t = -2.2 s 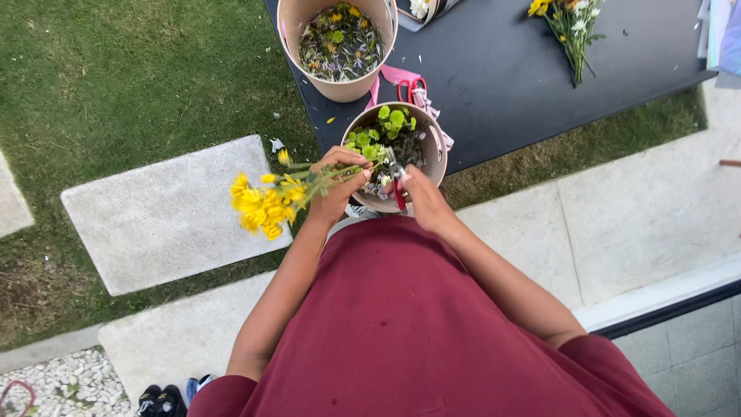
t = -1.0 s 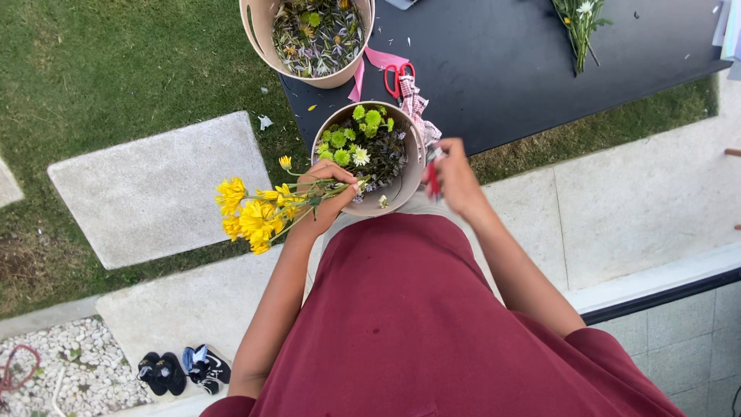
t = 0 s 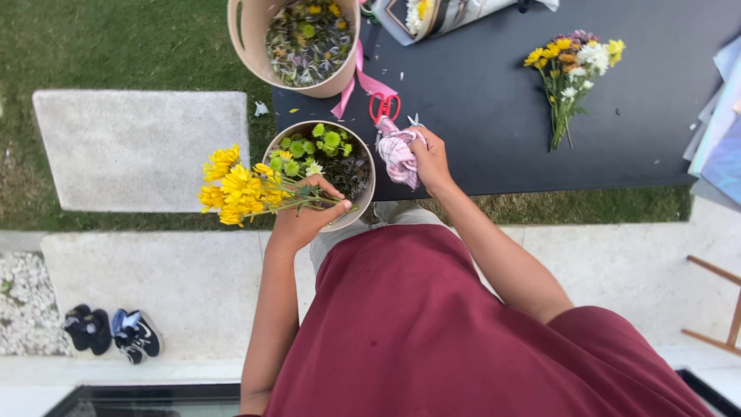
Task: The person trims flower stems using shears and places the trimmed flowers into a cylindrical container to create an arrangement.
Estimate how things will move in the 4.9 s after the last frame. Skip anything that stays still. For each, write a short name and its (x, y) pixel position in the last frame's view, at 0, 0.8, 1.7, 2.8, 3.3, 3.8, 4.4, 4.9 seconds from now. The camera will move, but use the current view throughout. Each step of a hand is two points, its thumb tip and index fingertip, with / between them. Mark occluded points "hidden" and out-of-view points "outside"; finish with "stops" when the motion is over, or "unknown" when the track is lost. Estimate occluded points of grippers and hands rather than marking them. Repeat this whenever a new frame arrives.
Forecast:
bunch of yellow flowers: (249, 191) (239, 160) (531, 145) (610, 56) (617, 64) stops
pink plaid cloth: (398, 154) (382, 208) (396, 134) stops
left hand: (349, 199)/(339, 194) (338, 181)/(335, 175) (478, 192)/(475, 172) (561, 109)/(546, 95) (538, 122)/(523, 113) (559, 101)/(571, 86) (366, 185)/(371, 179) (327, 189)/(322, 177)
right hand: (410, 145)/(401, 134) (399, 189)/(392, 205) (483, 182)/(490, 162) (575, 114)/(587, 95) (595, 113)/(602, 103) (563, 103)/(560, 75) (419, 137)/(434, 114) (406, 151)/(435, 129)

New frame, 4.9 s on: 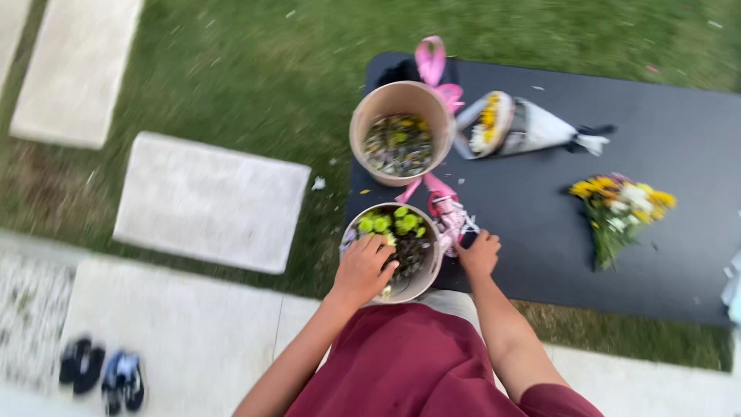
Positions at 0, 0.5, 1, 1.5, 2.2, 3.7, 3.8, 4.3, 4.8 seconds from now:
red-handled pruning shears: (468, 229) (460, 245) (477, 252) (402, 274) (399, 277) (402, 287) (405, 280) (412, 285) (398, 272)
green button flower sprig: hidden hidden hidden (377, 228) (384, 251) (321, 246) (322, 247) (301, 234) (302, 232)
left hand: (395, 265)/(392, 253) (403, 268)/(402, 244) (385, 282)/(394, 257) (370, 273)/(373, 247) (380, 257)/(389, 250) (370, 255)/(372, 253) (371, 255)/(372, 253) (360, 244)/(361, 242) (355, 247)/(355, 244)
right hand: (452, 245)/(481, 232) (453, 251)/(469, 248) (483, 251)/(488, 258) (389, 288)/(394, 276) (388, 287)/(384, 261) (407, 272)/(400, 278) (410, 272)/(404, 279) (418, 274)/(399, 292) (387, 284)/(384, 268)

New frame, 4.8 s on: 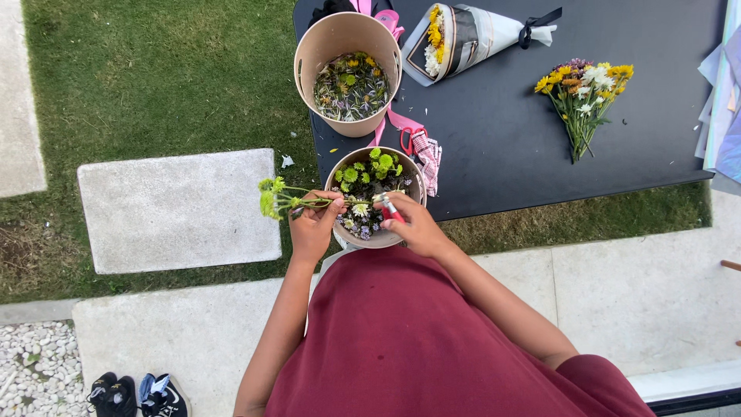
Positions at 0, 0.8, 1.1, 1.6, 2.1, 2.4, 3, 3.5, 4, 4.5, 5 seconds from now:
red-handled pruning shears: (389, 211) (379, 226) (384, 225) (389, 231) (462, 164) (457, 150) (456, 156) stops
pink plaid cloth: (427, 160) (427, 160) (427, 160) (427, 160) (427, 160) (427, 160) (444, 174) (418, 199) (434, 194) (544, 164) (509, 165)
green button flower sprig: (280, 199) (243, 196) (250, 197) (262, 197) (283, 199) (308, 199) (339, 172) (429, 93) (501, 100) (606, 32) (736, 6)
left hand: (340, 200)/(339, 197) (310, 195)/(308, 192) (317, 196)/(316, 194) (326, 199)/(325, 197) (342, 205)/(340, 204) (362, 203)/(361, 203) (398, 189)/(396, 185) (422, 194)/(420, 158) (428, 184)/(430, 195) (544, 147)/(542, 158) (510, 159)/(508, 161)
right hand: (383, 226)/(375, 212) (378, 224)/(371, 240) (380, 226)/(376, 240) (386, 229)/(385, 245) (448, 170)/(463, 169) (439, 160)/(469, 144) (446, 171)/(431, 170) (415, 176)/(410, 187) (436, 170)/(454, 185) (569, 117)/(567, 115) (680, 66)/(673, 71)

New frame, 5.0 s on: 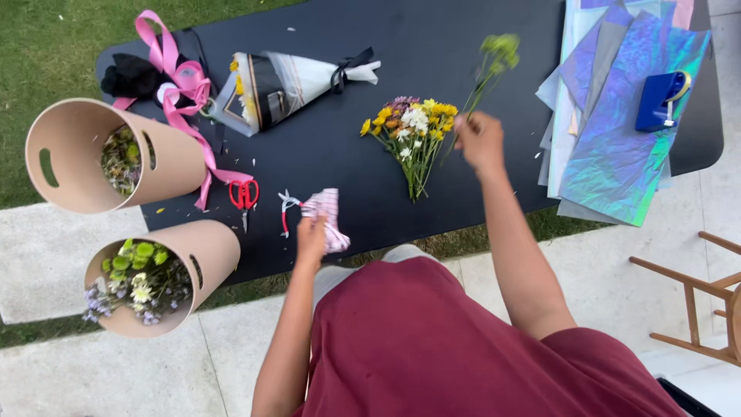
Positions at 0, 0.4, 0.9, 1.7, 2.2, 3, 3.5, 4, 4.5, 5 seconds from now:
pink plaid cloth: (326, 220) (256, 192) (250, 195) stops
green button flower sprig: (494, 60) (457, 129) stops
white flower sprig: (141, 293) (141, 293) (141, 293) (141, 293) (141, 293) (100, 315) (100, 268) (94, 297) (48, 324) hidden
bunch of green button flowers: (141, 253) (141, 253) (141, 253) (141, 253) (141, 253) (141, 253) (141, 253) (117, 256) (113, 280) (81, 298)
left hand: (324, 216)/(327, 215) (259, 196)/(233, 192) (300, 243)/(293, 230) (165, 308)/(160, 314) (90, 340)/(85, 341) (123, 298)/(126, 294) (95, 284)/(113, 279) (93, 315)/(110, 309) (60, 338)/(23, 318) (123, 286)/(114, 277)
right hand: (456, 122)/(453, 126) (435, 169)/(444, 166) (432, 165)/(443, 166) (186, 241)/(183, 232) (173, 280)/(175, 278) (130, 312)/(120, 291) (159, 300)/(166, 274) (125, 272)/(98, 243) (121, 293)/(91, 281) (54, 332)/(9, 322)

